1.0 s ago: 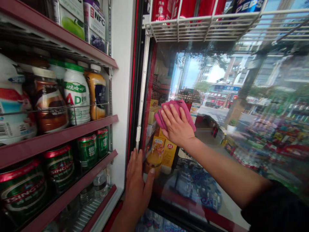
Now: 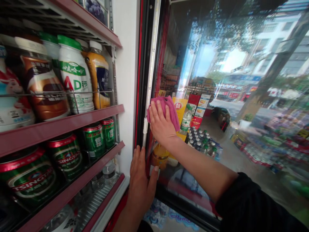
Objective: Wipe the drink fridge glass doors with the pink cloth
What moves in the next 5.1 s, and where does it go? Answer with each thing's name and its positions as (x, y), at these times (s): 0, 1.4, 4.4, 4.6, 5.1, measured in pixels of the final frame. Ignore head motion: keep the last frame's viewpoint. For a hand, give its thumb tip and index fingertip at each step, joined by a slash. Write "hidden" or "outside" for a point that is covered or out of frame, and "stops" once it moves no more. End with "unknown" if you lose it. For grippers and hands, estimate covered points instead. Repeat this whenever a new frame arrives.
pink cloth: (164, 113) (207, 146) outside (291, 112) outside
left hand: (153, 168)/(143, 148) (175, 184)/(161, 158) unknown
right hand: (152, 122)/(148, 107) (191, 157)/(187, 141) (304, 126)/outside (265, 124)/(276, 98) outside

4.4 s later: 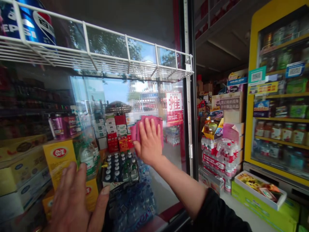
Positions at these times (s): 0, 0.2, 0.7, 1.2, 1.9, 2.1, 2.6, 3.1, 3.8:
pink cloth: (146, 132) (118, 139) (173, 113) (143, 118) (172, 98) (157, 98) (117, 97) (67, 97) outside
right hand: (134, 141)/(140, 123) (106, 156)/(101, 136) (166, 119)/(169, 105) (132, 135)/(136, 112) (161, 101)/(173, 87) (146, 103)/(157, 88) (102, 107)/(112, 84) (41, 116)/(47, 83) outside

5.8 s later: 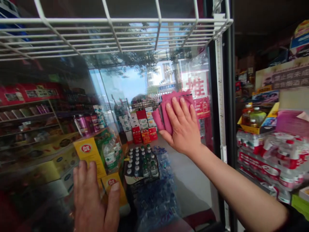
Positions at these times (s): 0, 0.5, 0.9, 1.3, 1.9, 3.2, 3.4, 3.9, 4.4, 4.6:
pink cloth: (175, 111) (204, 120) (174, 135) (126, 155) (52, 183) (102, 187) (118, 181) (160, 161) (203, 143) (205, 145)
left hand: (116, 184)/(93, 163) (116, 189)/(94, 169) unknown
right hand: (159, 131)/(166, 103) (187, 134)/(200, 113) (160, 152)/(170, 130) (114, 175)/(114, 152) (37, 218)/(8, 198) (97, 211)/(73, 202) (114, 204)/(95, 192) (152, 184)/(147, 163) (187, 159)/(195, 138) (190, 158)/(202, 140)

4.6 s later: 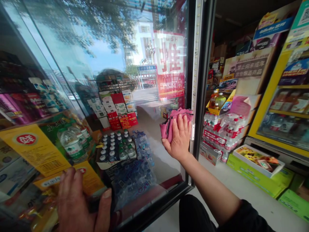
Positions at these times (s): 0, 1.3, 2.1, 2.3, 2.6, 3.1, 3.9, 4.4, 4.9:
pink cloth: (176, 124) (68, 173) outside outside outside outside outside outside hidden
left hand: (109, 189)/(78, 171) outside unknown
right hand: (162, 139)/(173, 120) (51, 199)/(41, 177) outside outside outside outside outside unknown

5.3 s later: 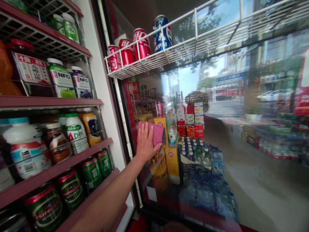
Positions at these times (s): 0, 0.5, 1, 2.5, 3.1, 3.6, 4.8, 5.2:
pink cloth: (151, 133) (148, 119) (136, 92) (166, 89) (179, 88) (193, 142) (220, 122) (277, 87)
left hand: (160, 141)/(150, 126) (160, 126)/(150, 111) (147, 91)/(131, 82) (181, 93)/(169, 78) (195, 93)/(185, 75) (205, 151)/(202, 134) (237, 133)/(235, 113) (302, 108)/outside
right hand: (161, 226)/(160, 221) (165, 181)/(160, 185) (173, 169)/(170, 175) (195, 119)/(191, 103) (215, 132)/(210, 118) (231, 144)/(224, 130) (267, 165)/(260, 151) (269, 167)/(264, 158)

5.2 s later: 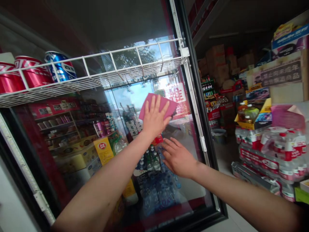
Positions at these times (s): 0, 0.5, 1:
pink cloth: (158, 108) (161, 98) (178, 105)
left hand: (170, 118)/(169, 102) (173, 108)/(173, 92) (192, 114)/(189, 98)
right hand: (163, 160)/(162, 154) (165, 173)/(168, 168) (171, 177)/(173, 175)

